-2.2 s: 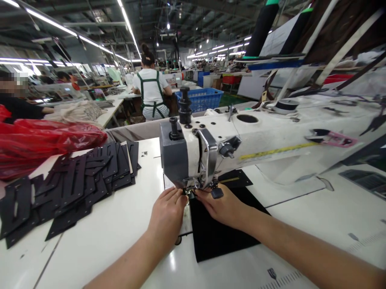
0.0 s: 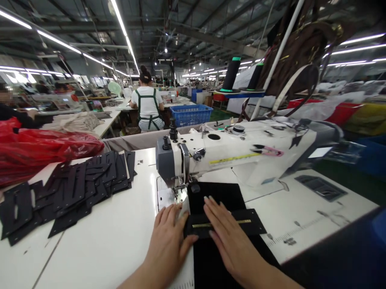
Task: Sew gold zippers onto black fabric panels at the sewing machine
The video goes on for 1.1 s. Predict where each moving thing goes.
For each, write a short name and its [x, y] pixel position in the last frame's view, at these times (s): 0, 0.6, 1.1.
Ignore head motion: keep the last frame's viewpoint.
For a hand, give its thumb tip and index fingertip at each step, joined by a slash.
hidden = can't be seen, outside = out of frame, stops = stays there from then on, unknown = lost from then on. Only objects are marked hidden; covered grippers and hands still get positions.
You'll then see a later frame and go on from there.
black fabric panel with framed gold zipper: [218, 237] [216, 273] outside
left hand: [192, 235]/[191, 214] [178, 253]/[167, 256] outside/[120, 267]
right hand: [217, 230]/[206, 207] [248, 230]/[251, 228] [195, 261]/[192, 239]

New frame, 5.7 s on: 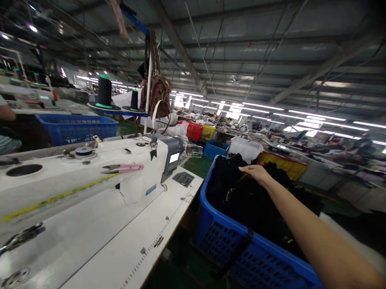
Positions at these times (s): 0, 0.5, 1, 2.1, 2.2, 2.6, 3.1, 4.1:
black fabric panel with gold zipper: [232, 183] [213, 163] outside hidden hidden outside outside outside
right hand: [240, 166]/[242, 168] [220, 149]/[226, 153] [84, 270]/[99, 265] unknown

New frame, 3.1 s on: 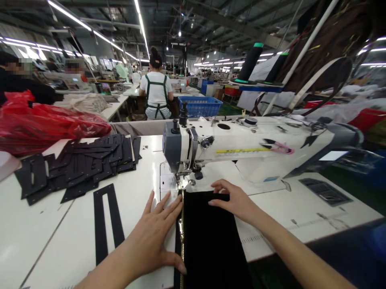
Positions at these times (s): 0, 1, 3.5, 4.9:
left hand: [187, 273]/[186, 201] [189, 239]/[188, 213] unknown
right hand: [211, 199]/[213, 188] [194, 221]/[188, 198] [195, 228]/[197, 232] [196, 219]/[191, 212]

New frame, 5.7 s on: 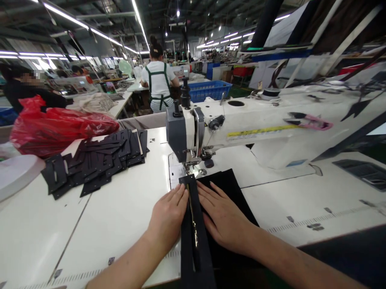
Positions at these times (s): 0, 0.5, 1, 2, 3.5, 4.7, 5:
black fabric panel with gold zipper: [222, 217] [222, 211] [222, 208] [222, 208] [224, 201] [220, 188] [221, 189]
black slotted rectangular strip: [195, 229] [194, 221] [192, 213] [193, 215] [200, 214] [199, 200] [201, 203]
left hand: [183, 200]/[190, 191] [183, 199]/[188, 191] [180, 203]/[190, 187] [180, 204]/[190, 188] [188, 189]/[194, 184] [191, 185]/[195, 179] [190, 185]/[194, 180]
right hand: [204, 214]/[188, 191] [198, 208]/[186, 187] [200, 206]/[189, 185] [199, 206]/[191, 185] [207, 200]/[192, 183] [207, 191]/[190, 177] [206, 193]/[191, 177]

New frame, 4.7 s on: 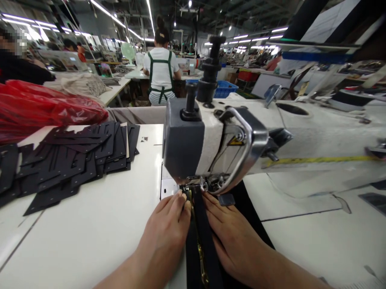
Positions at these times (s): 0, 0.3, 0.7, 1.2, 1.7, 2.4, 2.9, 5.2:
black fabric panel with gold zipper: [232, 229] [232, 229] [233, 233] [242, 244] [243, 243] [241, 240] [239, 230] [233, 196]
black slotted rectangular strip: [200, 245] [202, 249] [199, 249] [195, 248] [199, 237] [202, 241] [200, 231] [197, 204]
left hand: [189, 216]/[196, 205] [189, 215]/[194, 207] [188, 212]/[194, 207] [178, 218]/[193, 209] [183, 235]/[194, 224] [190, 243]/[195, 224] [189, 226]/[193, 214] [185, 219]/[197, 212]
right hand: [211, 228]/[190, 203] [210, 229]/[190, 203] [207, 225]/[188, 201] outside outside outside/[194, 283] [205, 281]/[194, 273] [201, 183]/[201, 187]

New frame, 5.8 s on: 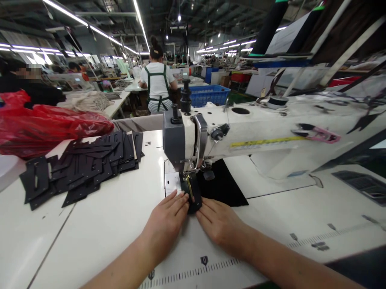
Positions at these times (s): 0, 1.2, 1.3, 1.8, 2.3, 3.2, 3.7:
black fabric panel with gold zipper: [221, 185] [218, 175] [218, 174] [218, 174] [218, 173] [218, 171] [230, 196]
black slotted rectangular strip: [191, 187] [190, 184] [189, 183] [187, 181] [188, 181] [187, 180] [205, 174]
left hand: [186, 211]/[193, 205] [184, 186]/[188, 183] [183, 187]/[187, 182] [183, 191]/[189, 186] [181, 191]/[189, 187] [182, 186]/[186, 186] [199, 217]/[208, 205]
right hand: [198, 215]/[194, 215] [193, 192]/[187, 193] [193, 191]/[187, 192] [196, 188]/[187, 187] [196, 187]/[189, 188] [195, 187]/[187, 188] [217, 218]/[203, 211]

